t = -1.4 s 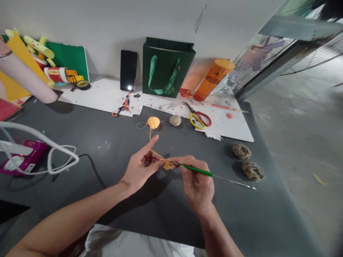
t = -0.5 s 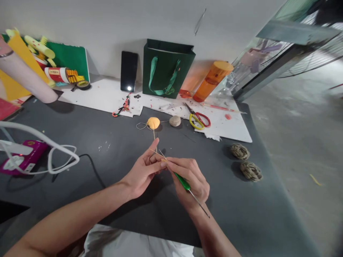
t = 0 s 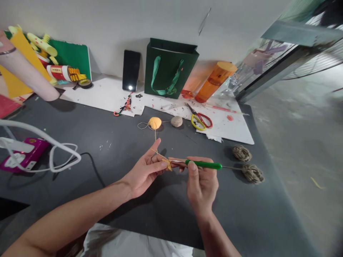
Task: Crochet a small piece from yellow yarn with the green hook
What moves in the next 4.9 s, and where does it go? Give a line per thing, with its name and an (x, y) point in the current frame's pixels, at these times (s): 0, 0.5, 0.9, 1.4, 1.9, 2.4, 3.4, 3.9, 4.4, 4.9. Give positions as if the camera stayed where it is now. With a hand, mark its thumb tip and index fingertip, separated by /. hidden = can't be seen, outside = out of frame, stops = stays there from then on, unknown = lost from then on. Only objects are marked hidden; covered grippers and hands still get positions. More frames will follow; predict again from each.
green-handled crochet hook: (205, 165) (186, 185) (199, 175) (201, 161) (197, 163) (198, 160) (203, 158) (204, 160) (205, 172) (204, 175)
small yellow crochet piece: (168, 165) (167, 162) (170, 166) (170, 169) (170, 171) (173, 172) (170, 174) (170, 174) (169, 167) (170, 166)
left hand: (169, 162)/(160, 140) (171, 163)/(158, 138) (169, 163)/(163, 140) (171, 165)/(165, 140) (172, 167)/(167, 140) (173, 172)/(165, 139) (171, 173)/(167, 140) (171, 172)/(167, 140) (171, 166)/(164, 138) (170, 165)/(166, 139)
right hand: (190, 162)/(185, 161) (172, 169)/(168, 167) (182, 167)/(177, 165) (187, 159)/(184, 160) (183, 162)/(179, 161) (188, 160)/(184, 161) (194, 159)/(188, 162) (194, 160)/(189, 164) (189, 168)/(185, 168) (188, 170)/(183, 168)

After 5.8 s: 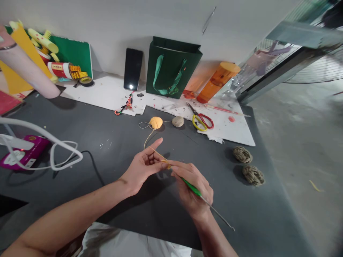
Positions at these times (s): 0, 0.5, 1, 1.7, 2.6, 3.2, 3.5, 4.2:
green-handled crochet hook: (191, 187) (195, 184) (207, 164) (205, 162) (200, 186) (194, 171) (202, 167) (203, 171)
small yellow crochet piece: (167, 164) (172, 169) stops
right hand: (174, 172)/(170, 169) (176, 173)/(175, 170) (195, 162)/(190, 163) (195, 161)/(190, 162) (178, 174)/(176, 171) (179, 167)/(177, 166) (188, 165)/(184, 164) (186, 166)/(184, 166)

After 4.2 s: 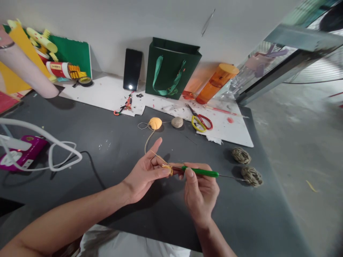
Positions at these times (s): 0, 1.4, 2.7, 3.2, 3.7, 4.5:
green-handled crochet hook: (202, 172) (192, 169) (188, 173) (187, 184) (202, 168) (197, 165)
left hand: (173, 170)/(161, 139) (172, 169)/(162, 138) (169, 163)/(167, 143) (171, 167)/(163, 141) (170, 168)/(165, 144) (172, 176)/(173, 149)
right hand: (185, 168)/(183, 167) (183, 165)/(179, 169) (174, 168)/(169, 166) (171, 172)/(170, 170) (187, 166)/(184, 166) (186, 164)/(182, 165)

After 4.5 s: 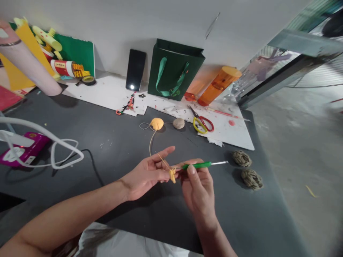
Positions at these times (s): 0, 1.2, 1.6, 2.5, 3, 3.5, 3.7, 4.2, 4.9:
green-handled crochet hook: (198, 166) (187, 185) (199, 172) (196, 171) (192, 186) (206, 169) (202, 164) (198, 168) (195, 181)
left hand: (174, 176)/(175, 149) (172, 167)/(170, 146) (173, 170)/(171, 147) (174, 174)/(176, 153) (173, 169)/(168, 145) (172, 170)/(170, 146) (171, 172)/(174, 150) (176, 174)/(174, 148) (175, 172)/(173, 149)
right hand: (188, 165)/(184, 166) (172, 173)/(169, 170) (185, 169)/(182, 167) (185, 168)/(182, 168) (177, 174)/(174, 172) (197, 167)/(191, 168) (196, 163)/(188, 164) (188, 166)/(184, 166) (179, 174)/(179, 173)

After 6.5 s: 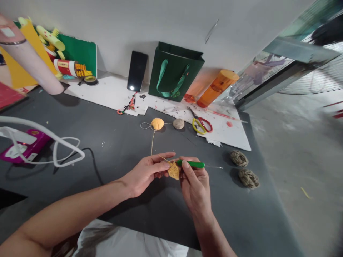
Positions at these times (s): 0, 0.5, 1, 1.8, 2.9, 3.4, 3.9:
right hand: (183, 161)/(181, 161) (182, 162)/(180, 162) (180, 163)/(177, 162) (183, 163)/(181, 162) (178, 161)/(174, 161) (179, 161)/(175, 162) (182, 162)/(179, 161)

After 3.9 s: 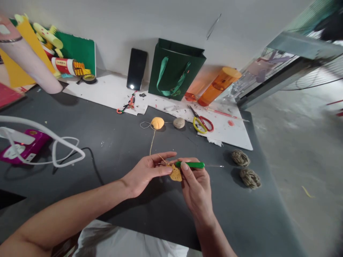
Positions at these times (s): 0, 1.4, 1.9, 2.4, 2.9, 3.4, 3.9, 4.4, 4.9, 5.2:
green-handled crochet hook: (191, 165) (194, 164) (202, 162) (204, 161) (206, 165) (198, 177) (193, 192) (189, 192) (204, 180) (209, 170)
small yellow crochet piece: (175, 173) (175, 174) (175, 175) (173, 176) (171, 173) (167, 169) (168, 165) (169, 169) stops
left hand: (176, 171)/(177, 155) (176, 171)/(176, 154) (175, 172)/(176, 154) (175, 171)/(177, 155) (174, 170)/(174, 154) (168, 164)/(173, 154) (162, 160)/(174, 151) (173, 165)/(171, 144) (174, 167)/(173, 148) (174, 167)/(175, 151)
right hand: (182, 162)/(180, 161) (185, 162)/(181, 161) (194, 161)/(188, 161) (197, 160)/(191, 162) (197, 163)/(191, 165) (182, 170)/(172, 166) (177, 178)/(173, 172) (174, 175)/(170, 170) (187, 173)/(181, 168) (197, 166)/(191, 166)

